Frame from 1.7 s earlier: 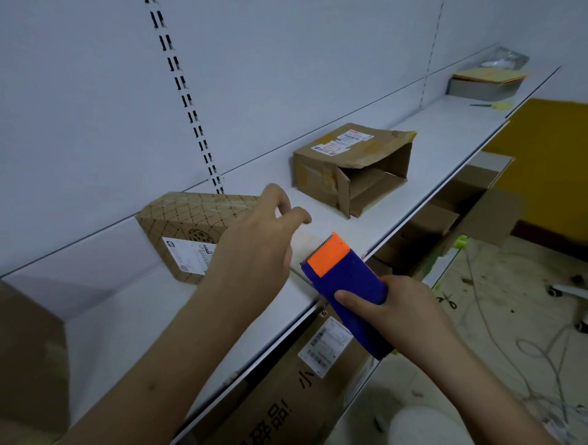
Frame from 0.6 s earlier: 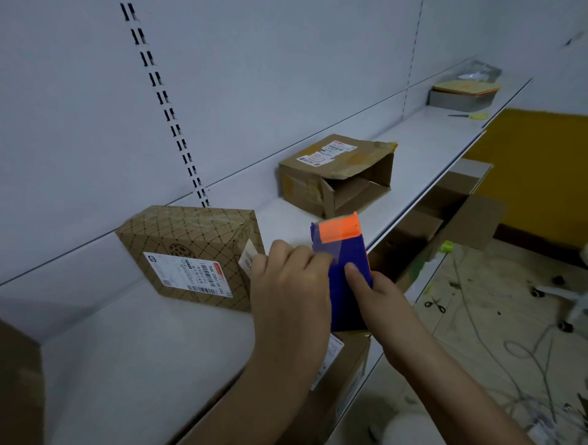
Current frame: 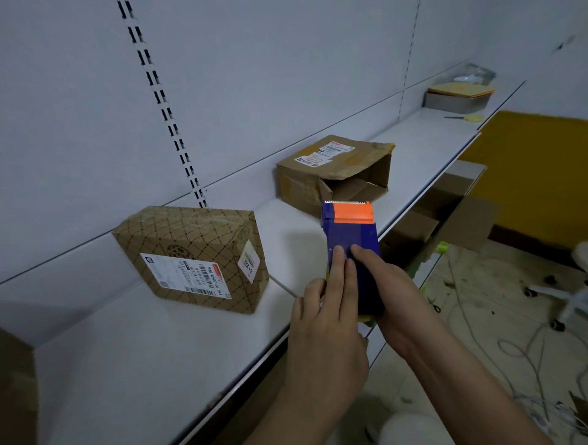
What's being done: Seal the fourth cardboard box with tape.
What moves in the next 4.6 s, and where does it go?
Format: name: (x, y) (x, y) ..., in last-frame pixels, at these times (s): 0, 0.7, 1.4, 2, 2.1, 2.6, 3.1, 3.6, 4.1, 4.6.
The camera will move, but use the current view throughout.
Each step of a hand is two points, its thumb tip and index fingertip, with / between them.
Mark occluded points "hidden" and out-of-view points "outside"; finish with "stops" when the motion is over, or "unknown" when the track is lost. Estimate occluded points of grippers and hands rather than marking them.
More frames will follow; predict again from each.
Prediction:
blue and orange tape dispenser: (353, 257) (357, 239) (316, 247) (297, 282) (298, 282) (310, 245) (321, 216) (315, 208) (294, 195) (301, 191)
left hand: (361, 349)/(349, 267) (220, 215)/(209, 187) (321, 263)/(301, 214) (253, 256)/(251, 239) (217, 240)/(211, 226) (166, 268)/(170, 252) (150, 254)/(159, 241) (171, 274)/(176, 259) (188, 271)/(194, 267) (206, 259)/(195, 257)
right hand: (350, 250)/(345, 257) (355, 230)/(355, 248) (313, 243)/(321, 255) (284, 255)/(304, 279) (285, 279)/(305, 280) (309, 259)/(322, 225) (332, 229)/(320, 205) (311, 213)/(309, 195) (284, 203)/(289, 190) (294, 201)/(298, 187)

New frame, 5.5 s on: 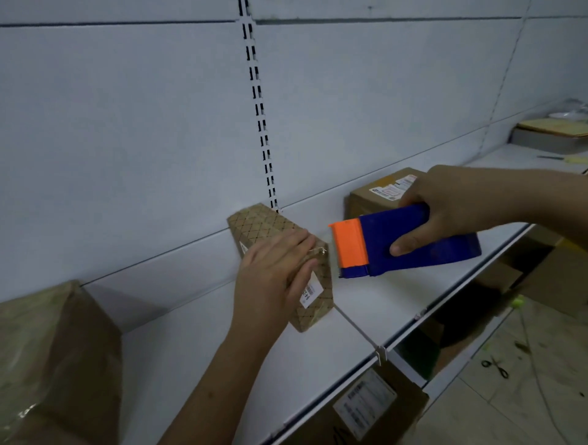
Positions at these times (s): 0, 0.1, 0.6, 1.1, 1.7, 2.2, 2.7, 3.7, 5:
blue and orange tape dispenser: (404, 240) (409, 241) (398, 246) (399, 251) (423, 254) (393, 242) (398, 218) (448, 276) (422, 281)
diamond-patterned cardboard box: (282, 264) (284, 265) (289, 263) (288, 261) (284, 262) (286, 259) (287, 257) (298, 260) (298, 260)
left hand: (311, 257)/(312, 236) (312, 256)/(315, 238) (307, 226)/(316, 245) (291, 217)/(281, 211) (295, 223)/(291, 211) (301, 222)/(293, 217) (315, 211)/(285, 217) (353, 195)/(341, 176) (352, 215)/(364, 217)
right hand: (392, 248)/(401, 231) (401, 251)/(409, 233) (369, 256)/(402, 233) (378, 263)/(404, 232) (416, 278)/(424, 247) (375, 258)/(399, 237) (382, 223)/(430, 228) (447, 294)/(447, 279) (427, 308)/(431, 287)

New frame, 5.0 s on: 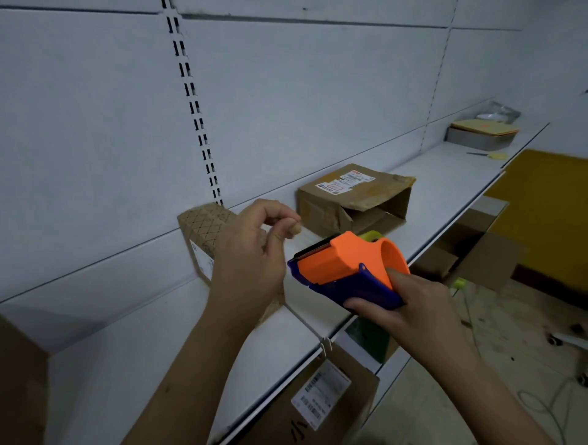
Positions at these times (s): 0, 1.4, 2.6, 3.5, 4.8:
blue and orange tape dispenser: (354, 273) (347, 266) (359, 279) (326, 273) (315, 279)
diamond-patterned cardboard box: (230, 260) (230, 260) (229, 260) (193, 303) (196, 300)
left hand: (283, 213)/(292, 215) (357, 329)/(344, 273) (274, 257)/(247, 245) (165, 293)/(155, 237) (228, 181)/(220, 190)
right hand: (355, 298)/(364, 278) (361, 264)/(337, 268) (356, 266)/(355, 278) (317, 256)/(315, 275) (319, 259)/(309, 281)

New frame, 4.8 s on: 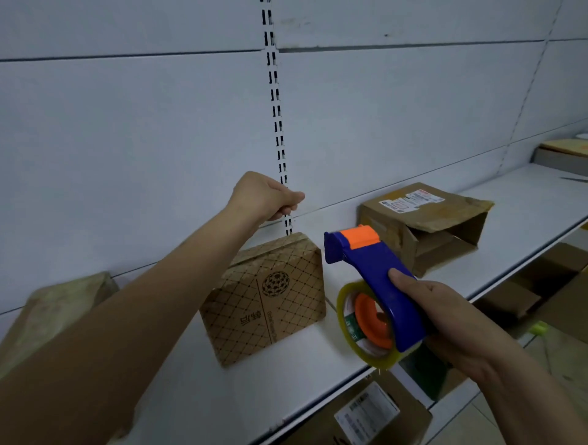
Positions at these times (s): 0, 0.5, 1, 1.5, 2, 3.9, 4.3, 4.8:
blue and orange tape dispenser: (379, 294) (367, 294) (379, 299) (364, 306) (364, 314) (385, 345) (376, 336) (367, 347)
diamond-patterned cardboard box: (265, 298) (265, 298) (265, 298) (267, 299) (268, 298) (266, 304) (264, 305) (253, 315)
left hand: (301, 193)/(293, 200) (309, 191)/(304, 197) (298, 207)/(293, 214) (293, 231)/(277, 236) (331, 243)/(325, 254) (310, 236)/(304, 255) (316, 236)/(304, 253) (302, 241)/(300, 250)
right hand: (386, 275)/(371, 295) (389, 271)/(351, 292) (383, 286)/(370, 291) (391, 281)/(369, 301) (388, 295)/(351, 303) (372, 309)/(365, 346) (368, 304)/(361, 331) (360, 317)/(347, 339)

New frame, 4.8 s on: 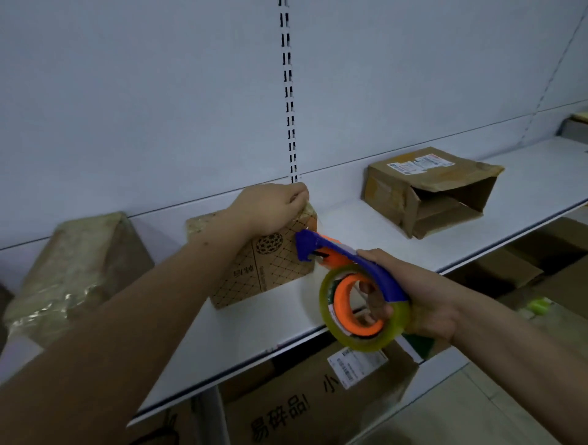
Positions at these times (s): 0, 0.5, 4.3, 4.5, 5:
blue and orange tape dispenser: (356, 284) (384, 354) (362, 359) (378, 364) (441, 400)
diamond-patterned cardboard box: (254, 252) (262, 254) (288, 247) stops
left hand: (305, 190)/(302, 201) (319, 215)/(310, 228) (302, 188)/(290, 204) (295, 162)/(289, 166) (355, 241)/(343, 196)
right hand: (353, 256)/(340, 279) (364, 320)/(361, 349) (366, 327)/(359, 365) (379, 340)/(383, 381) (459, 406)/(449, 417)

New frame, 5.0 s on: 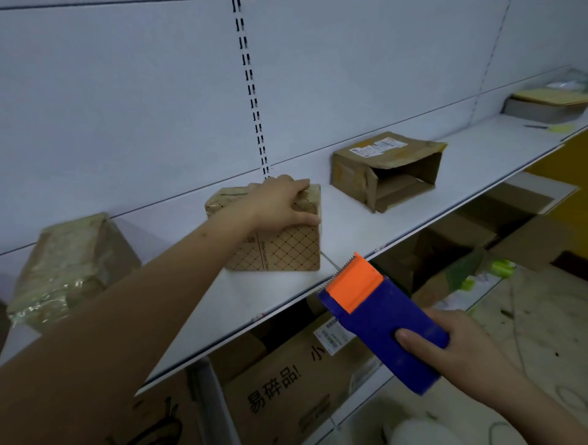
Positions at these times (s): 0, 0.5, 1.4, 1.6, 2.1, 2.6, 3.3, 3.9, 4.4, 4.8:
blue and orange tape dispenser: (388, 323) (423, 306) (500, 330) (524, 334) (535, 349) (478, 299) (463, 253) (462, 246) (475, 250) (482, 242)
left hand: (320, 216)/(308, 179) (357, 246)/(368, 208) (447, 320)/(491, 303) (508, 314)/(532, 303) (521, 308)/(521, 300) (461, 239)/(464, 238) (409, 219)/(413, 211) (440, 223)/(438, 201) (453, 256)/(464, 231) (471, 286)/(481, 224)
right hand: (397, 320)/(397, 338) (413, 344)/(434, 311) (485, 374)/(512, 331) (513, 384)/(533, 339) (553, 382)/(557, 382) (471, 326)/(500, 334) (438, 264)/(453, 263) (436, 261)/(467, 263) (476, 239)/(456, 237) (479, 227)/(473, 234)

